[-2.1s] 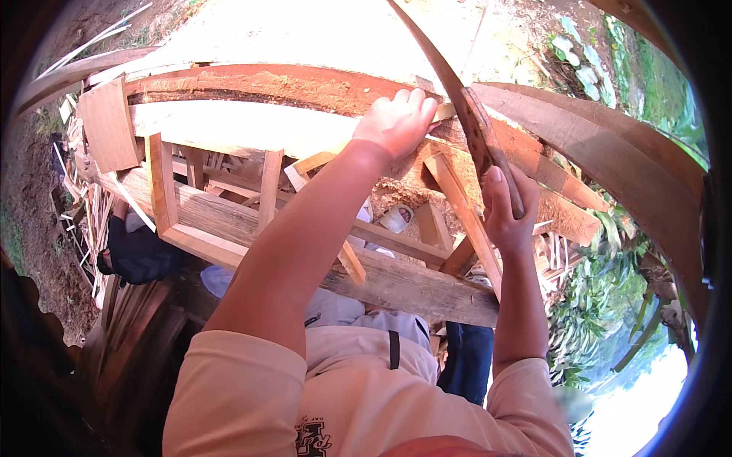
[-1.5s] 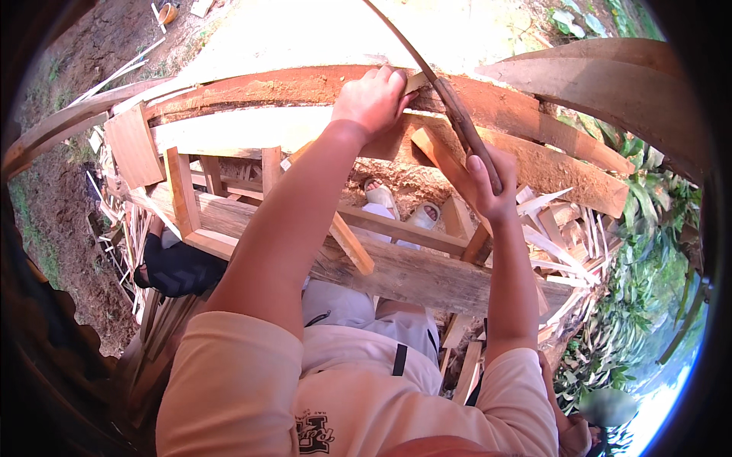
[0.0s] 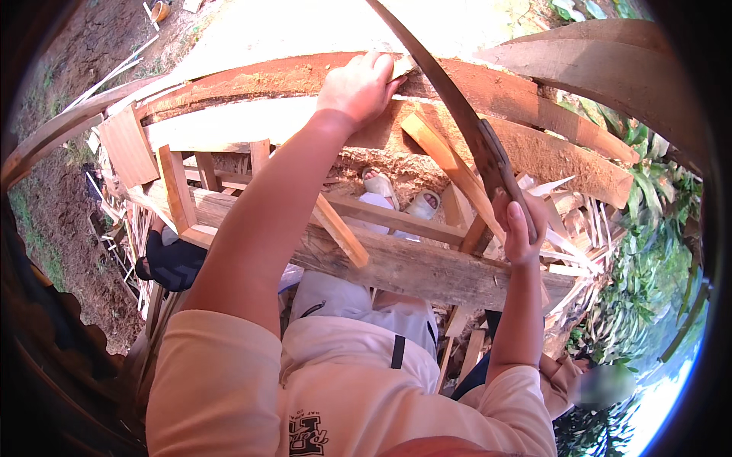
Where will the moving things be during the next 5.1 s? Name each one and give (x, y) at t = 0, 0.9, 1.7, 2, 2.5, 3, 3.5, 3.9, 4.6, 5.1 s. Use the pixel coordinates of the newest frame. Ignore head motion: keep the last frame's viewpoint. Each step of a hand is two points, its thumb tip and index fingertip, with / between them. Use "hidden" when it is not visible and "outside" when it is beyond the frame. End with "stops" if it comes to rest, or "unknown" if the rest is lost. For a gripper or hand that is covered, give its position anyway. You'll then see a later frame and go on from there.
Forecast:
hand saw with wooden handle: (469, 123) (443, 84) (450, 86) (437, 78) (446, 85) (499, 169) (520, 218) (493, 193) (485, 150) (435, 69)
L-shaped wooden piece: (320, 206) (318, 207) (321, 206) (321, 209) (288, 147) (321, 211) (277, 240) (204, 218) (285, 143) (287, 143)
left hand: (397, 82)/(382, 71) (393, 82)/(379, 72) (404, 89)/(390, 76) (395, 82)/(382, 72) (400, 82)/(385, 70) (398, 79)/(383, 69) (391, 77)/(377, 71) (388, 58)/(375, 32) (373, 54)/(363, 34) (378, 56)/(368, 38)
right hand: (510, 205)/(503, 216) (469, 134)/(467, 150) (493, 153)/(490, 177) (473, 132)/(464, 144) (473, 140)/(471, 154) (535, 281)/(528, 286) (521, 345)/(506, 343) (509, 301)/(499, 304) (531, 259)/(518, 273) (474, 114)/(471, 140)

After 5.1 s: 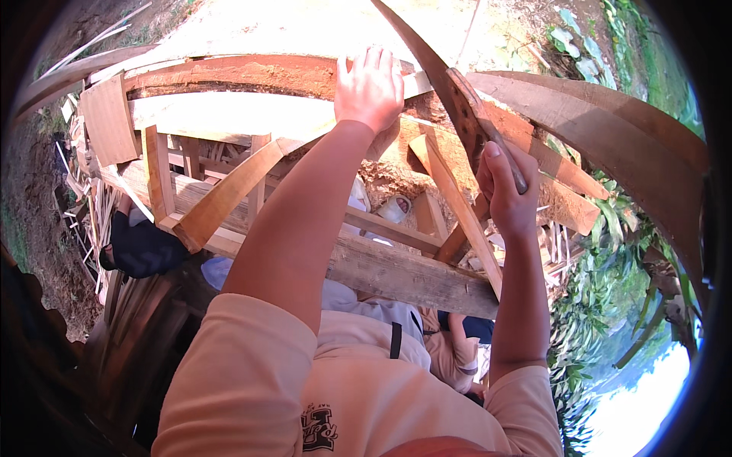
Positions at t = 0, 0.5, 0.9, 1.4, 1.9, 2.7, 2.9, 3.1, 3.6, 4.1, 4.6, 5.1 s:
hand saw with wooden handle: (455, 103) (487, 174) (442, 92) (474, 170) (437, 78) (474, 155) (437, 83) (447, 96) (491, 193) (447, 97) (485, 183) (453, 117)
right hand: (483, 150)/(474, 170) (531, 296)/(517, 309) (471, 134)/(469, 160) (501, 266)/(491, 271) (459, 120)/(461, 152) (505, 233)/(495, 247) (453, 118)/(458, 156) (464, 140)/(459, 163) (525, 300)/(514, 309) (470, 152)/(467, 176) (514, 279)/(503, 289) (475, 179)/(468, 200)

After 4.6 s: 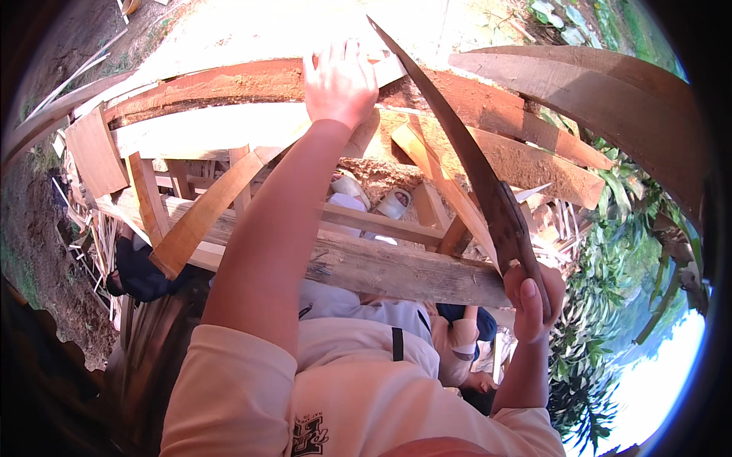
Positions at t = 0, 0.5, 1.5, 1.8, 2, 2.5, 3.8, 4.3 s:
hand saw with wooden handle: (478, 169) (444, 100) (462, 140) (471, 155) (430, 72) (431, 68) (495, 374) (492, 253)
L-shaped wooden piece: (267, 152) (266, 151) (266, 153) (267, 152) (265, 153) (265, 152) (221, 175) (207, 326)
left hand: (362, 60)/(356, 44) (358, 59)/(355, 43) (356, 59)/(353, 44) (360, 60)/(356, 45) (358, 59)/(356, 44) (358, 60)/(353, 44) (368, 79)/(354, 78) (372, 292)/(340, 260)
right hand: (518, 272)/(508, 282) (467, 166)/(463, 189) (492, 208)/(483, 226) (498, 225)/(488, 238) (443, 126)/(446, 158) (433, 125)/(432, 146) (458, 395)/(457, 395) (454, 290)/(459, 287)

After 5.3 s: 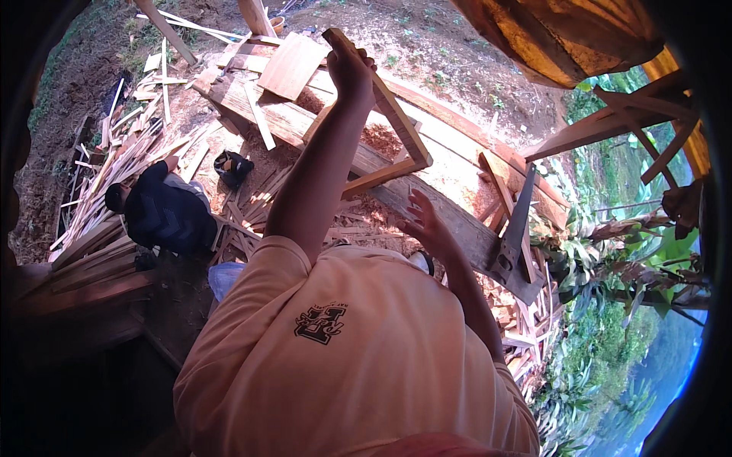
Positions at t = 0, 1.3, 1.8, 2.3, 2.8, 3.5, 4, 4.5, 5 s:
L-shaped wooden piece: (417, 154) (427, 128) (424, 133) (425, 133) (424, 131) (420, 132) (425, 130) (420, 128) (420, 127)
left hand: (329, 37)/(355, 48) (273, 237)/(269, 247) (255, 231)/(251, 241) (257, 229)/(251, 237) (254, 225)/(249, 234) (249, 229)/(244, 236) (249, 233)/(247, 237) (244, 231)/(239, 235) (260, 225)/(256, 230)
right hand: (402, 222)/(414, 198) (404, 169)/(406, 173) (404, 173)/(405, 177) (404, 171)/(411, 176) (405, 170)/(410, 174) (404, 173)/(411, 176) (402, 171)/(412, 171) (393, 168)/(407, 169) (385, 171)/(396, 187)

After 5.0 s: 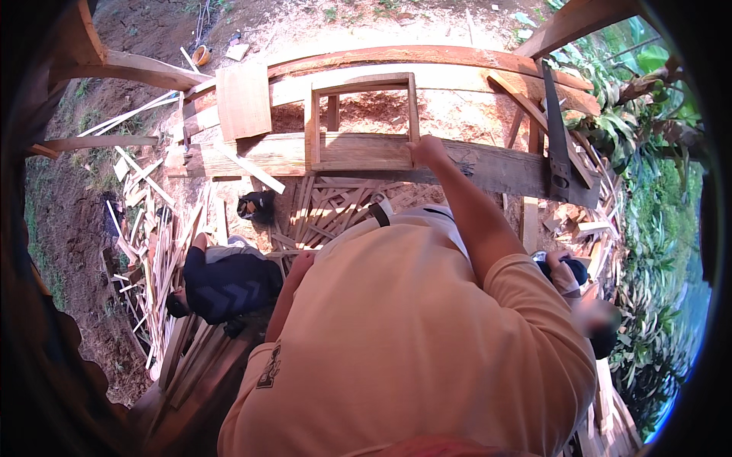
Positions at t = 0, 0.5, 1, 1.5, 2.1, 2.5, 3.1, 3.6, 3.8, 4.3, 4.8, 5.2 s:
left hand: (315, 252)/(314, 257) (325, 250)/(322, 253) (321, 249)/(320, 253) (317, 257)/(317, 261) (318, 256)/(317, 262) (312, 263)/(310, 264) (307, 202)/(302, 197) (324, 102)/(306, 85) (326, 98)/(319, 80) (324, 97)/(325, 85) (332, 86)/(328, 90) (328, 86)/(325, 87)
right hand: (402, 145)/(421, 153) (414, 154)/(426, 150) (417, 151)/(429, 152) (423, 149)/(430, 155) (416, 145)/(429, 150) (418, 145)/(427, 152) (422, 151)/(432, 154) (422, 149)/(435, 145) (408, 108)/(430, 90) (402, 88)/(406, 78) (425, 75)/(418, 71) (422, 80)/(416, 80)

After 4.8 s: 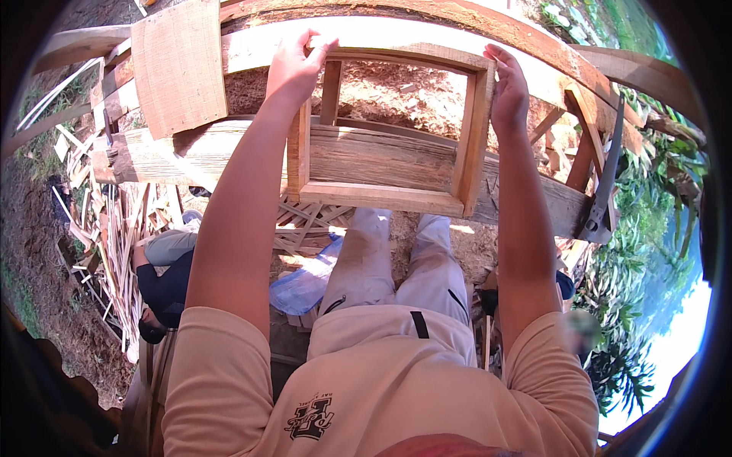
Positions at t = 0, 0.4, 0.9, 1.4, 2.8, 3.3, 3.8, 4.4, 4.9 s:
L-shaped wooden piece: (483, 66) (479, 69) (480, 73) (480, 67) (496, 73) (492, 79) (487, 75) (483, 74) (464, 142)
rectangular wooden frame: (389, 128) (388, 128) (392, 131) (390, 131) (391, 135) (397, 127) (413, 122) (413, 125) (414, 129)
left hand: (336, 41)/(326, 44) (328, 39)/(320, 38) (322, 38)/(318, 41) (322, 38)/(309, 36) (319, 31)/(304, 27) (319, 37)/(298, 29) (305, 38)/(291, 33) (301, 36)/(290, 32) (301, 33)/(287, 30)
right hand: (499, 61)/(484, 47) (488, 64)/(477, 59) (485, 60)/(474, 62) (472, 94)/(484, 99) (494, 103)/(483, 97) (490, 110)/(478, 103) (474, 104)/(465, 104) (472, 97)/(456, 107) (470, 94)/(452, 106)

